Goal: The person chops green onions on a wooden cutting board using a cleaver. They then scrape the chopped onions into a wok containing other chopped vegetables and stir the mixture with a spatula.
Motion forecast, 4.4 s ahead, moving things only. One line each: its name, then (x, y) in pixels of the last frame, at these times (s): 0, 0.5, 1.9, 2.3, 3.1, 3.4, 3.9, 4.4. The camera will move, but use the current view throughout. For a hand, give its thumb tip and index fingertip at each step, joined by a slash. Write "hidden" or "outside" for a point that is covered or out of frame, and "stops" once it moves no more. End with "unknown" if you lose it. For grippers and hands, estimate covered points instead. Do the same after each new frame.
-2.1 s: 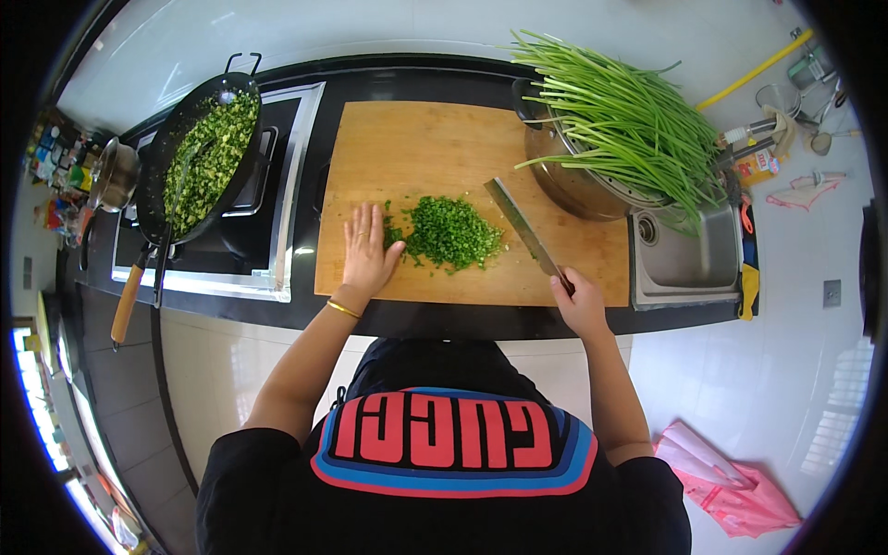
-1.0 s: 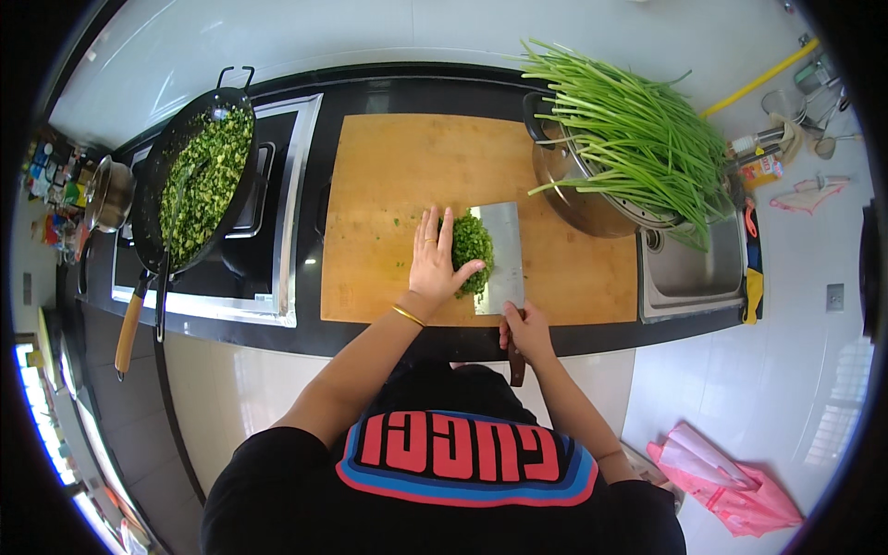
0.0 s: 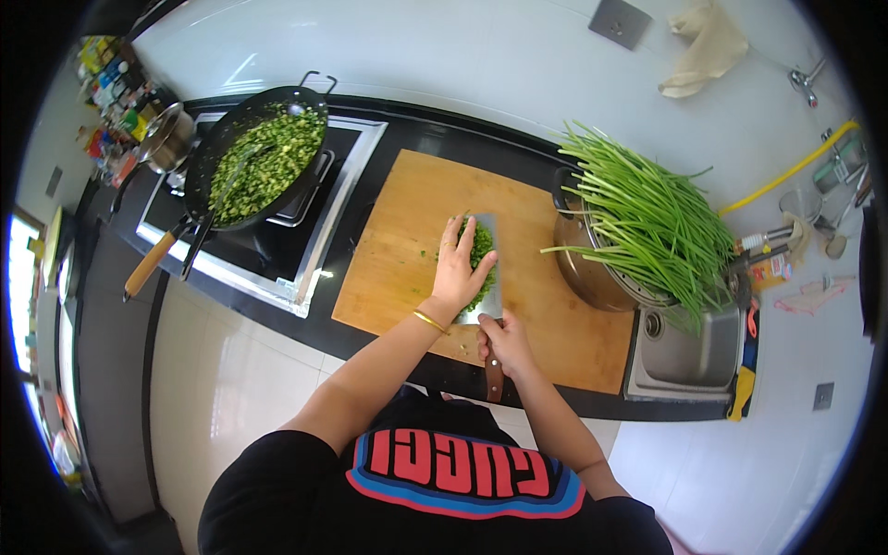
cleaver with wooden handle: (487, 296) (474, 275) (270, 144) (271, 143) (277, 127) (273, 129) (273, 147) (249, 157)
pile of chopped green onions: (479, 261) (469, 239) (238, 139) (238, 139) (238, 139) hidden hidden hidden
left hand: (495, 255)/(470, 219) (485, 231)/(462, 193) (279, 113)/(283, 91) (284, 112)/(281, 92) (271, 137)/(278, 110) (263, 130)/(264, 135) (240, 125)/(242, 127) (263, 169)/(282, 129)
right hand: (481, 316)/(482, 322) (466, 295)/(470, 303) (269, 146)/(271, 154) (272, 149)/(274, 154) (281, 130)/(281, 135) (279, 139)/(280, 144) (298, 162)/(298, 147) (283, 164)/(278, 167)

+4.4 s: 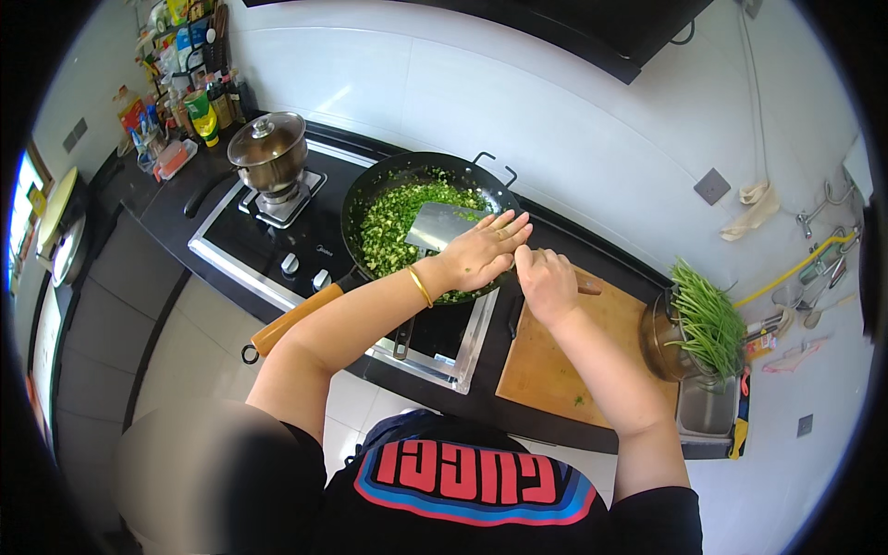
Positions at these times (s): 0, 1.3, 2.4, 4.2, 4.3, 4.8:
cleaver with wooden handle: (479, 239) (622, 334) (646, 395) (585, 403) (587, 404) (580, 407)
left hand: (508, 259)/(525, 226) (411, 211)/(425, 187) (558, 332)/(561, 308) (568, 387)/(585, 353) (567, 388)/(584, 354) (565, 371)/(568, 338)
right hand: (526, 261)/(528, 264) (627, 359)/(629, 366) (648, 414)/(651, 416) (585, 417)/(576, 427) stops

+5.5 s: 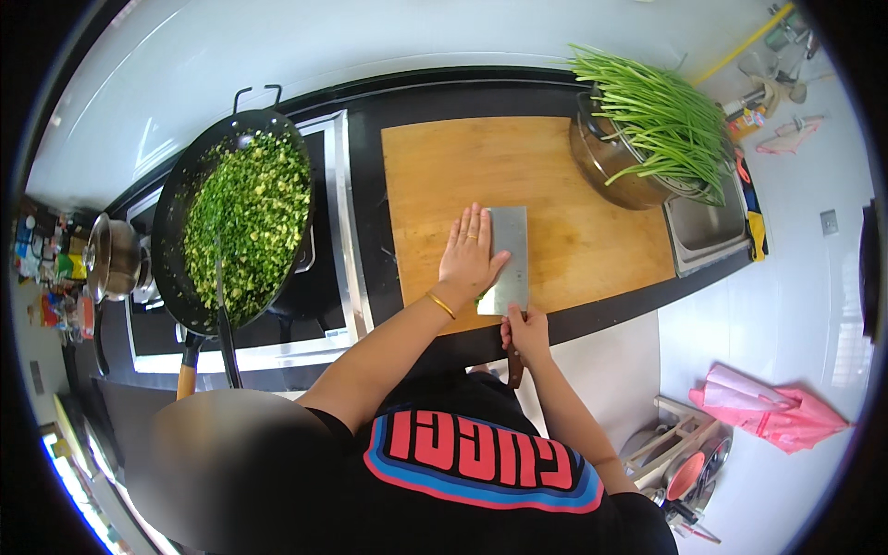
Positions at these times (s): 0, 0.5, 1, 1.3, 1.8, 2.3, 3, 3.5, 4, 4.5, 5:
cleaver with wooden handle: (508, 284) (500, 266) (279, 194) (268, 195) (263, 186) (261, 178) (507, 203) (572, 256) (528, 263) (498, 240) (549, 272)
left hand: (507, 253)/(482, 211) (509, 220)/(483, 176) (218, 203)/(199, 196) (235, 209)/(218, 194) (244, 217)/(236, 167) (214, 242)/(203, 228) (268, 196)/(262, 185) (462, 238)/(460, 208) (467, 287)/(469, 244) (439, 258)/(428, 214) (468, 280)/(456, 233)
right hand: (509, 303)/(506, 320) (500, 284)/(496, 305) (290, 204)/(300, 218) (273, 196)/(282, 210) (268, 191)/(274, 201) (266, 179)/(272, 191) (534, 213)/(536, 234) (585, 265)/(584, 283) (553, 275)/(557, 291) (520, 246)/(531, 259) (568, 282)/(570, 301)

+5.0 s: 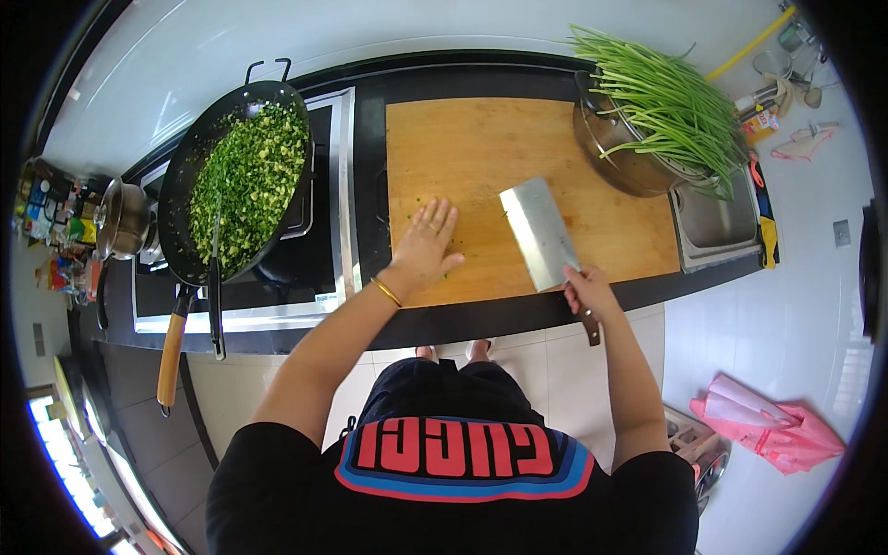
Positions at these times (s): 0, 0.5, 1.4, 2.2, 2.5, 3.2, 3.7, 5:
cleaver with wooden handle: (547, 254) (537, 280) (479, 302) (264, 176) (250, 183) (262, 160) (289, 146) (507, 199)
left hand: (462, 255)/(453, 207) (451, 235)/(430, 192) (483, 267)/(456, 225) (235, 141)/(213, 123) (213, 174)/(194, 145) (207, 175)/(213, 179) (191, 164)/(208, 158) (382, 240)/(383, 239)
right hand: (565, 265)/(567, 285) (547, 295)/(544, 314) (483, 319)/(481, 338) (265, 184)/(279, 201) (254, 191)/(266, 207) (270, 165)/(283, 180) (304, 147)/(317, 169) (544, 221)/(546, 200)

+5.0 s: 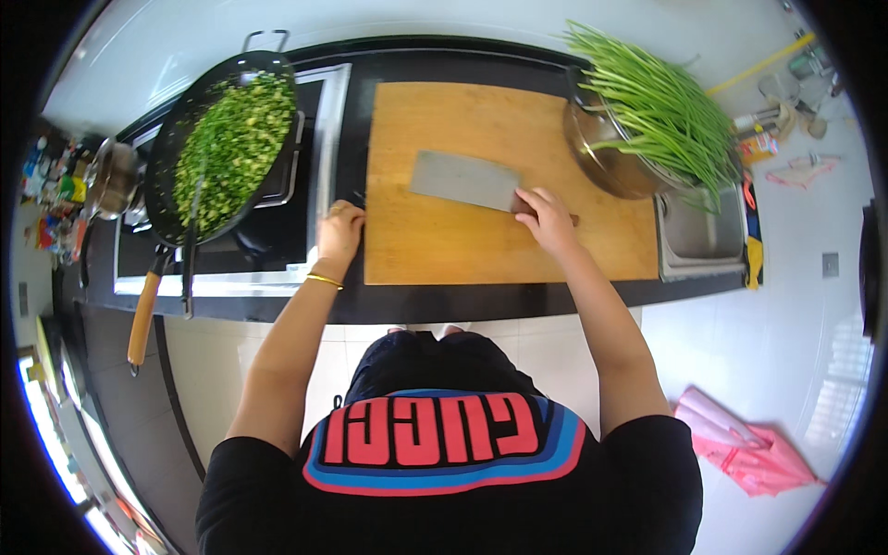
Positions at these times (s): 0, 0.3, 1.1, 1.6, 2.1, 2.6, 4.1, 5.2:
left hand: (359, 216)/(360, 215) (340, 218)/(342, 217) (430, 248)/(425, 241) (460, 269)/(457, 263) (460, 278)/(459, 271) (378, 261)/(376, 252) (174, 114)/(194, 98) (161, 109)/(181, 104)
right hand: (522, 212)/(525, 191) (595, 278)/(598, 279) (569, 289)/(572, 289) (572, 292)/(577, 291) (564, 302)/(569, 301) (571, 274)/(572, 275) (210, 70)/(237, 46) (128, 134)/(149, 99)

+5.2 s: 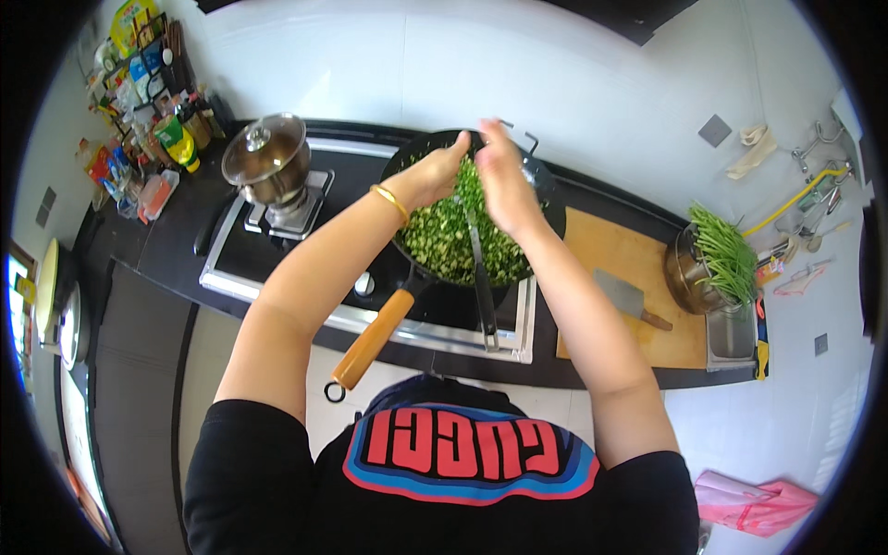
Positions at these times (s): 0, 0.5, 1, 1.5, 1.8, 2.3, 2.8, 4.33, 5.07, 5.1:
metal spatula with black handle: (477, 257) (477, 257) (477, 257) (518, 217) (535, 182) (545, 180) (527, 211) (566, 198) (559, 219) (567, 221)
left hand: (472, 146)/(481, 154) (370, 254)/(365, 261) (426, 320)/(427, 313) (368, 295)/(367, 296) (401, 248)/(406, 222) (399, 315)/(371, 297) (400, 324)/(368, 318) (363, 345)/(362, 326) (362, 343)/(362, 320) (363, 342)/(362, 319)
right hand: (481, 152)/(477, 129) (488, 228)/(495, 222) (484, 278)/(498, 270) (557, 253)/(553, 229) (595, 211)/(586, 193) (586, 193)/(593, 202) (577, 237)/(563, 219) (620, 223)/(601, 196) (618, 244)/(601, 222) (629, 246)/(611, 223)

